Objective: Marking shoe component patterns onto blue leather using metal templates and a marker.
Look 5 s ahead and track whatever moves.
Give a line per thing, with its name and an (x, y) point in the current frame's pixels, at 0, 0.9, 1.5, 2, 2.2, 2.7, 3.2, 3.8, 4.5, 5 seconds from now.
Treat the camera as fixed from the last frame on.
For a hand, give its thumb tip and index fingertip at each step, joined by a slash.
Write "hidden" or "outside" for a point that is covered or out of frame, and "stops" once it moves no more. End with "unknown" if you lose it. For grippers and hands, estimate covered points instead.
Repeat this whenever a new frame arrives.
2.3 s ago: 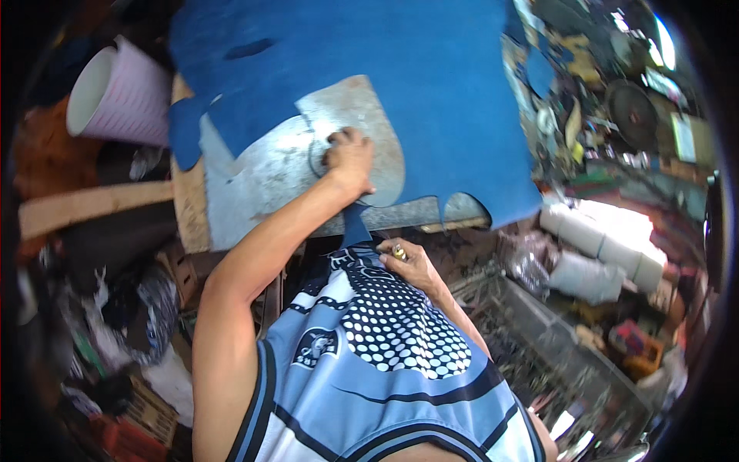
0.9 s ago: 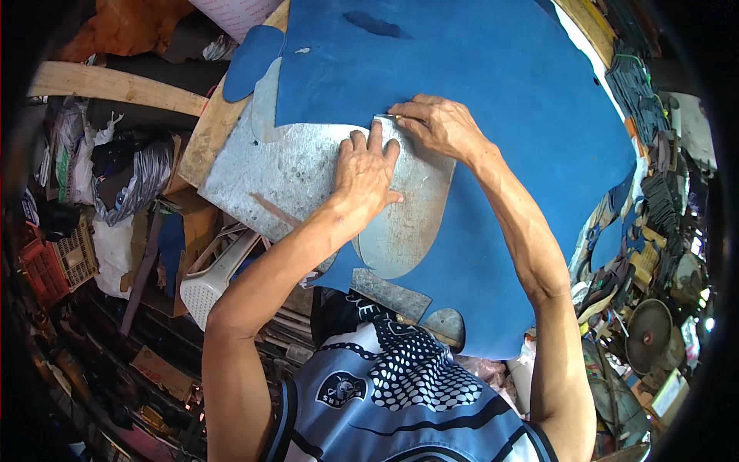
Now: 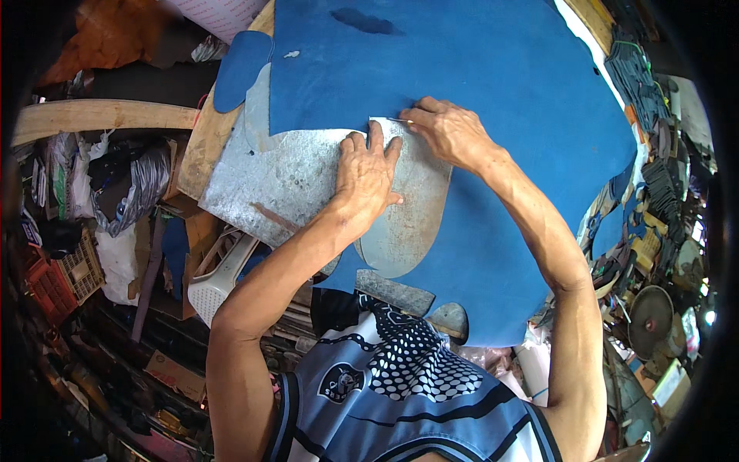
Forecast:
small brass-handled cutting knife: (403, 121) (456, 136) (461, 142) (451, 153) (447, 171) (419, 255) (395, 273) (378, 286) (357, 284) (416, 275)
left hand: (393, 198)/(391, 139) (387, 198)/(385, 138) (382, 196)/(380, 137) (386, 216)/(418, 163) (385, 218)/(421, 164) (386, 213)/(418, 158) (387, 239)/(418, 209) (389, 259)/(417, 225) (391, 264)/(422, 229) (326, 257)/(352, 243)
right hand: (412, 127)/(403, 116) (463, 142)/(458, 129) (471, 153)/(464, 139) (450, 161)/(455, 149) (446, 176)/(452, 165) (415, 262)/(426, 251) (391, 276)/(404, 268) (373, 287)/(387, 284) (355, 281)/(364, 286) (414, 273)/(431, 273)

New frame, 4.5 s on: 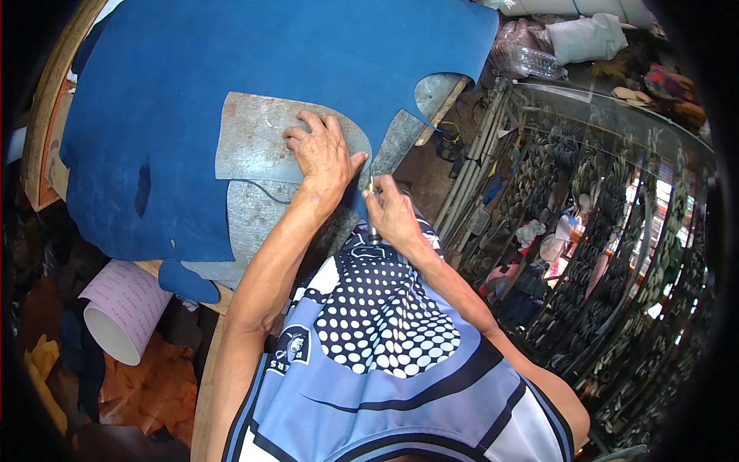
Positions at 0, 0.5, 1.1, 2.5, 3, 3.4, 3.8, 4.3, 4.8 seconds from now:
metal pattern template: (283, 141) (282, 139) (274, 143) (346, 64) (339, 47) (339, 35) (349, 31) stops
small brass-handled cutting knife: (372, 191) (366, 131) (345, 122) (374, 56) (382, 48) (402, 38) (488, 42) (489, 8) (525, 16)
large blue leather hide: (254, 72) (254, 72) (254, 72) (254, 72) (254, 72) (254, 72) (253, 15) (257, 22) (283, 32)
left hand: (357, 153)/(319, 123) (340, 218)/(327, 193) (338, 182)/(297, 167) outside (273, 41)/(239, 45) (316, 90)/(282, 87) (309, 88)/(276, 88) (465, 38)/(452, 16) (505, 45)/(490, 13)
right hand: (367, 193)/(376, 183) (361, 135)/(367, 115) (341, 131)/(342, 121) (381, 61)/(357, 46) (387, 54)/(365, 41) (398, 41)/(389, 25) (489, 21)/(483, 22) (484, 8)/(483, 5) (519, 22)/(505, 11)

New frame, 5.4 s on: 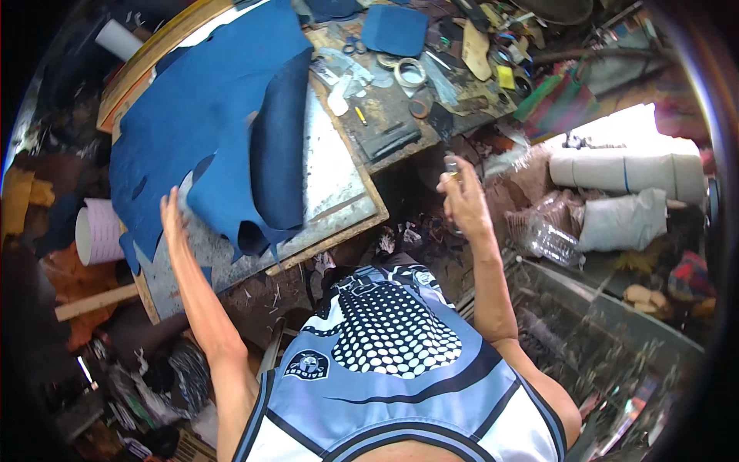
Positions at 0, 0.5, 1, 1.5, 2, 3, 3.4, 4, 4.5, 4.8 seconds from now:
small brass-handled cutting knife: (454, 176) (432, 123) (502, 101) (463, 115) (409, 137) (398, 156) (398, 144) (413, 136) (417, 132) (404, 142)
left hand: (170, 191)/(161, 198) (364, 164)/(348, 138) (370, 171)/(353, 150) (374, 170)/(355, 148) (375, 167)/(359, 145) (380, 171)/(364, 148) (378, 162)/(361, 141) stops
right hand: (442, 175)/(443, 158) (440, 143)/(437, 124) (508, 106)/(505, 100) (507, 105)/(504, 96) (422, 159)/(410, 142) (419, 168)/(406, 151) (417, 156)/(406, 143) stops

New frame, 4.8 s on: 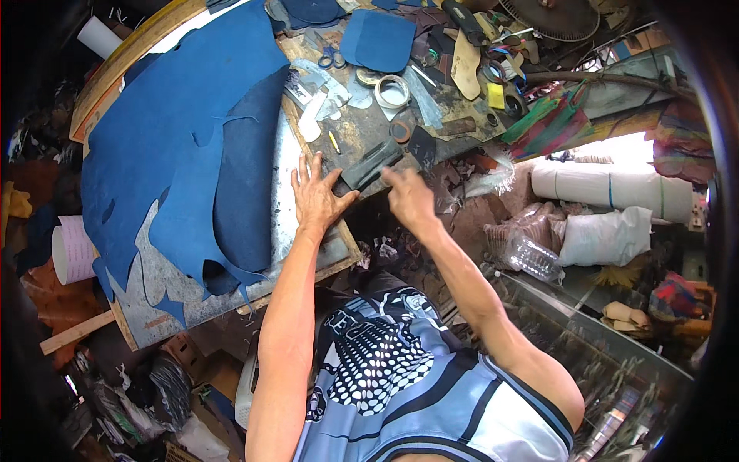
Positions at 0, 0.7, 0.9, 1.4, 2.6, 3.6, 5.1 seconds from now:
small brass-handled cutting knife: (385, 171) (398, 157) (392, 166) (391, 168) (394, 166) (402, 157) (389, 167)

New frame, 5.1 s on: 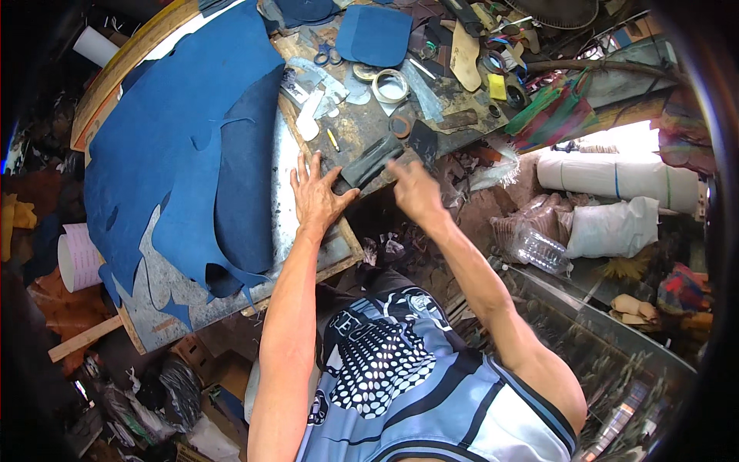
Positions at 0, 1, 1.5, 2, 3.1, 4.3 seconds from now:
small brass-handled cutting knife: (390, 163) (388, 168) (388, 166) (390, 165) (392, 174) (380, 184)
right hand: (403, 183)/(392, 165) (400, 187)/(392, 168) (401, 188)/(390, 169) (400, 187)/(391, 168) (394, 188)/(393, 173) (384, 198)/(382, 183)

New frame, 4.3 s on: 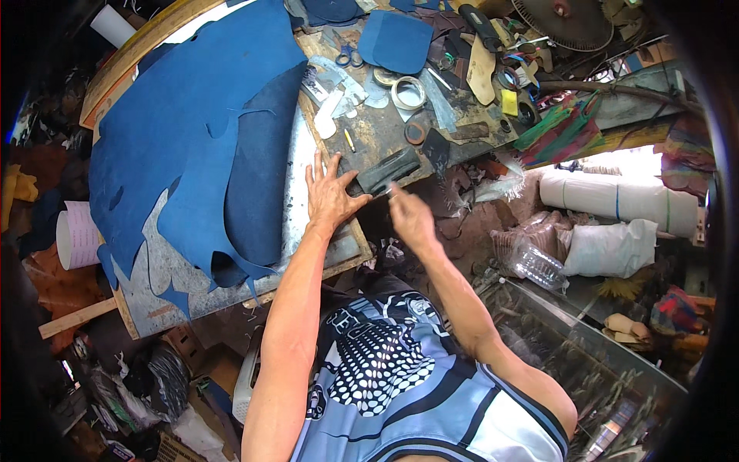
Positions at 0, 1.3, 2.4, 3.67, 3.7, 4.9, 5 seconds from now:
small brass-handled cutting knife: (391, 187) (409, 176) (384, 191) (404, 178) (401, 180) (417, 174) (416, 171)
right hand: (394, 201)/(393, 186) (399, 195)/(399, 178) (394, 201)/(393, 185) (403, 193)/(404, 177) (398, 198)/(398, 181) (418, 188)/(418, 170) (419, 190)/(417, 171)

